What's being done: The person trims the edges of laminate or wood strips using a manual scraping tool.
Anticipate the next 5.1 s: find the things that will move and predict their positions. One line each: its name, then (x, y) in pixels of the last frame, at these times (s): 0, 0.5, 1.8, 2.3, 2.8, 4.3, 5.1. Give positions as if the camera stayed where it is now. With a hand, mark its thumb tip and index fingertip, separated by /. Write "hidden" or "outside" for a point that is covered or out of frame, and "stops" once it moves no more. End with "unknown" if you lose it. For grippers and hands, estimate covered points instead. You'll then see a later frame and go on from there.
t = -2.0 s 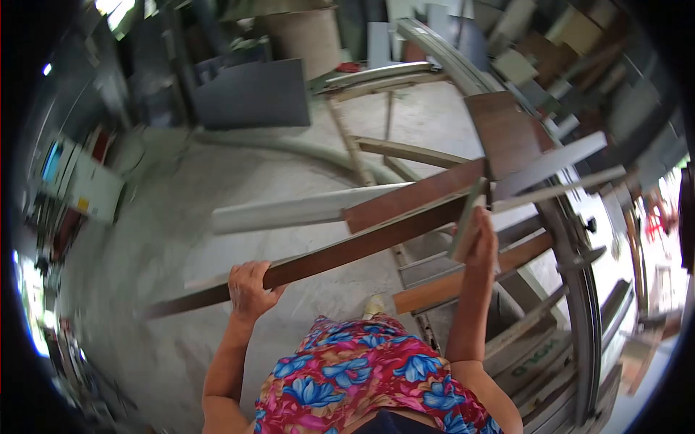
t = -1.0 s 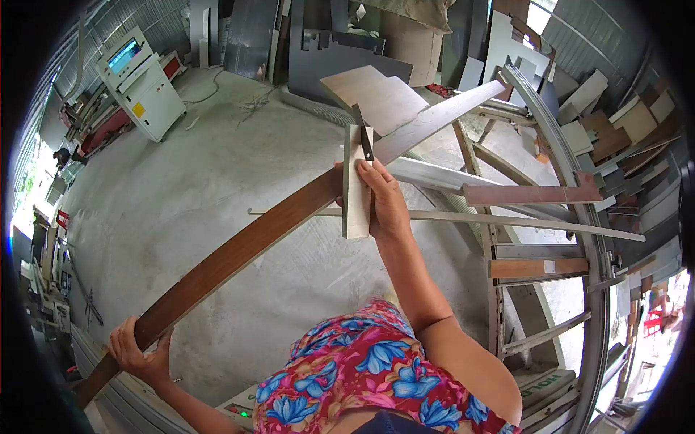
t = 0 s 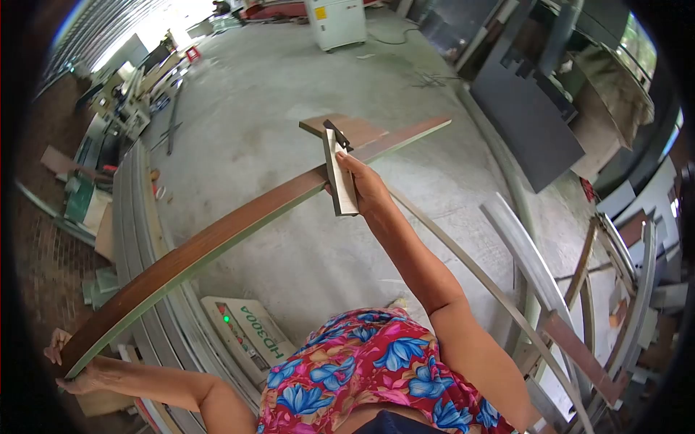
long brown wood strip with attached offcut: (285, 196) (252, 247) (246, 221) (243, 209) (227, 208) (178, 215) (134, 218)
scraper blade with pale wooden block: (340, 168) (304, 227) (272, 247) (329, 236) (305, 230) (292, 240) (54, 217)
right hand: (341, 151)/(331, 162) (302, 216)/(299, 224) (273, 238)/(267, 244) (326, 232)/(326, 231) (307, 243)/(313, 226) (291, 240)/(296, 229) (63, 223)/(60, 198)

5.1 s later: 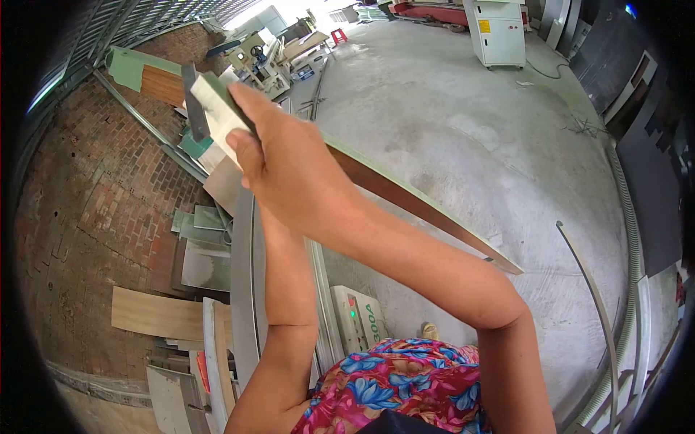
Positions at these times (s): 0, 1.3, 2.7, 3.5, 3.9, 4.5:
long brown wood strip with attached offcut: (375, 182) (406, 204) (434, 249) (507, 222) (495, 230) (496, 214)
scraper blade with pale wooden block: (217, 115) (448, 228) (510, 267) (510, 268) (513, 264) (524, 285)
left hand: (230, 126)/(270, 107) (220, 120)/(257, 106) (176, 113)/(226, 97) (449, 169)/(450, 181) (445, 163)/(431, 171) (450, 145)/(431, 148)
right hand: (239, 134)/(245, 91) (452, 239)/(455, 219) (512, 266)/(512, 261) (511, 267)/(512, 260) (515, 269)/(517, 262) (526, 282)/(527, 277)

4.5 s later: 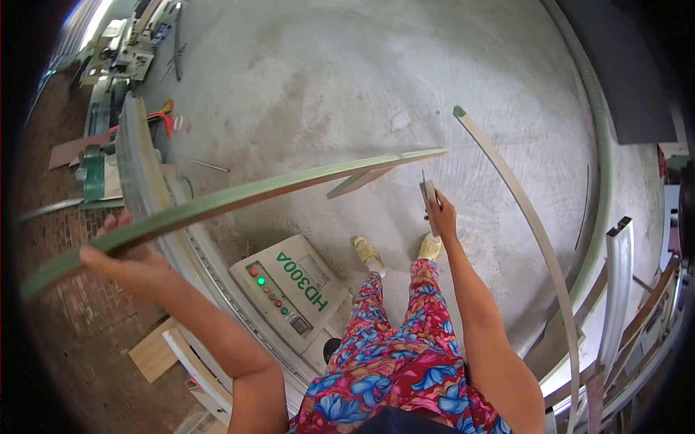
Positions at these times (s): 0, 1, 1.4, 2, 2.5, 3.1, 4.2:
long brown wood strip with attached offcut: (277, 187) (94, 274) (67, 315) (77, 298) hidden (91, 296) (195, 254)
scraper blade with pale wooden block: (430, 203) (205, 297) hidden hidden hidden (93, 327) (245, 265)
right hand: (430, 201)/(433, 190) (198, 309)/(188, 255) unknown

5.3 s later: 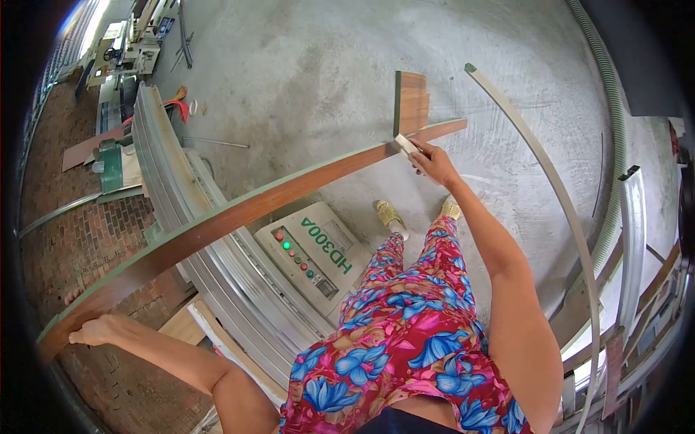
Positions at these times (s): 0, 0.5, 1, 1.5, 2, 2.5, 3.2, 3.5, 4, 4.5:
long brown wood strip with attached offcut: (288, 190) (276, 133) (305, 127) (257, 237) (204, 326) (172, 306) (239, 147) (188, 162) (210, 127) (236, 140)
scraper blade with pale wooden block: (410, 150) (432, 178) (464, 200) (454, 218) (331, 254) (328, 217) (120, 271) (212, 50) (348, 35) (378, 84)
left hand: (72, 333)/(66, 299) (106, 174)/(116, 166) (177, 145)/(214, 106) (81, 309)/(100, 230) unknown
right hand: (413, 155)/(409, 141) (434, 183)/(435, 166) (465, 211)/(470, 197) (447, 230)/(459, 210) (321, 263)/(311, 230) (288, 229)/(297, 217) unknown

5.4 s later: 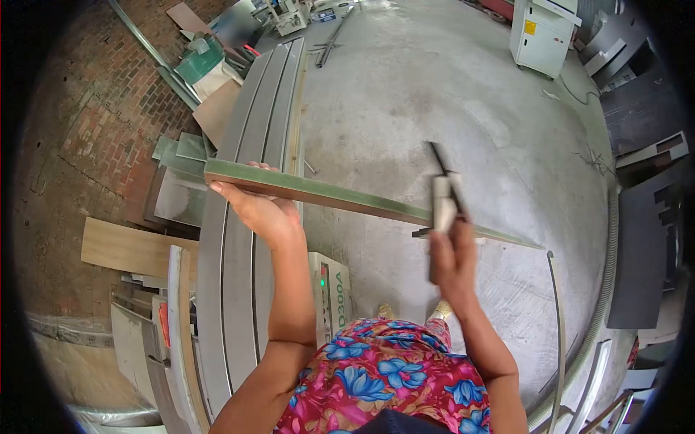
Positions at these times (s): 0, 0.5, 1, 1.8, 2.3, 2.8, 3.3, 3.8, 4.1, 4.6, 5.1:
long brown wood strip with attached offcut: (402, 213) (384, 228) (399, 234) (452, 209) (454, 196) (461, 190) (459, 185) (516, 164) (511, 164) (489, 156) (457, 161)
scraper blade with pale wooden block: (446, 203) (248, 240) (272, 236) (442, 214) (504, 213) (528, 222) (536, 228) (527, 172) (523, 169) (481, 165) (475, 168)
left hand: (213, 188)/(233, 162) (224, 220)/(246, 190) (210, 215)/(240, 190) (210, 149)/(236, 124) (244, 68)/(241, 66) (293, 23)/(280, 33) outside/(285, 3) outside outside unknown
right hand: (431, 237)/(448, 204) (275, 275)/(262, 221) (301, 270)/(286, 220) (445, 243)/(458, 207) (503, 233)/(515, 209) (524, 233)/(534, 216) (530, 235)/(541, 225) (523, 183)/(532, 166) (517, 179)/(524, 174) (468, 176)/(480, 176) (458, 177)/(471, 177)

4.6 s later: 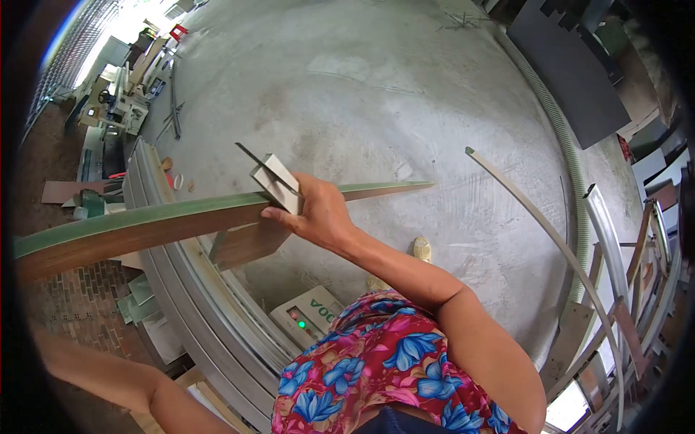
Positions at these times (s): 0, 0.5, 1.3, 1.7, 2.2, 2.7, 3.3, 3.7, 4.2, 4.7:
long brown wood strip with attached offcut: (239, 210) (239, 220) (328, 160) (319, 183) (332, 196) (334, 207) (318, 94) (234, 178) (192, 258) (175, 308)
scraper blade with pale wooden block: (277, 184) (276, 191) (373, 170) (402, 170) (425, 179) (443, 179) (441, 196) (419, 179) (370, 222) (303, 273)
right hand: (269, 214)/(288, 193) (264, 220)/(284, 200) (380, 186)/(382, 162) (407, 183)/(409, 166) (426, 184)/(429, 175) (439, 178)/(445, 183) (436, 204)/(442, 207) (405, 197)/(413, 181) (366, 238)/(369, 217) (311, 302)/(300, 247)

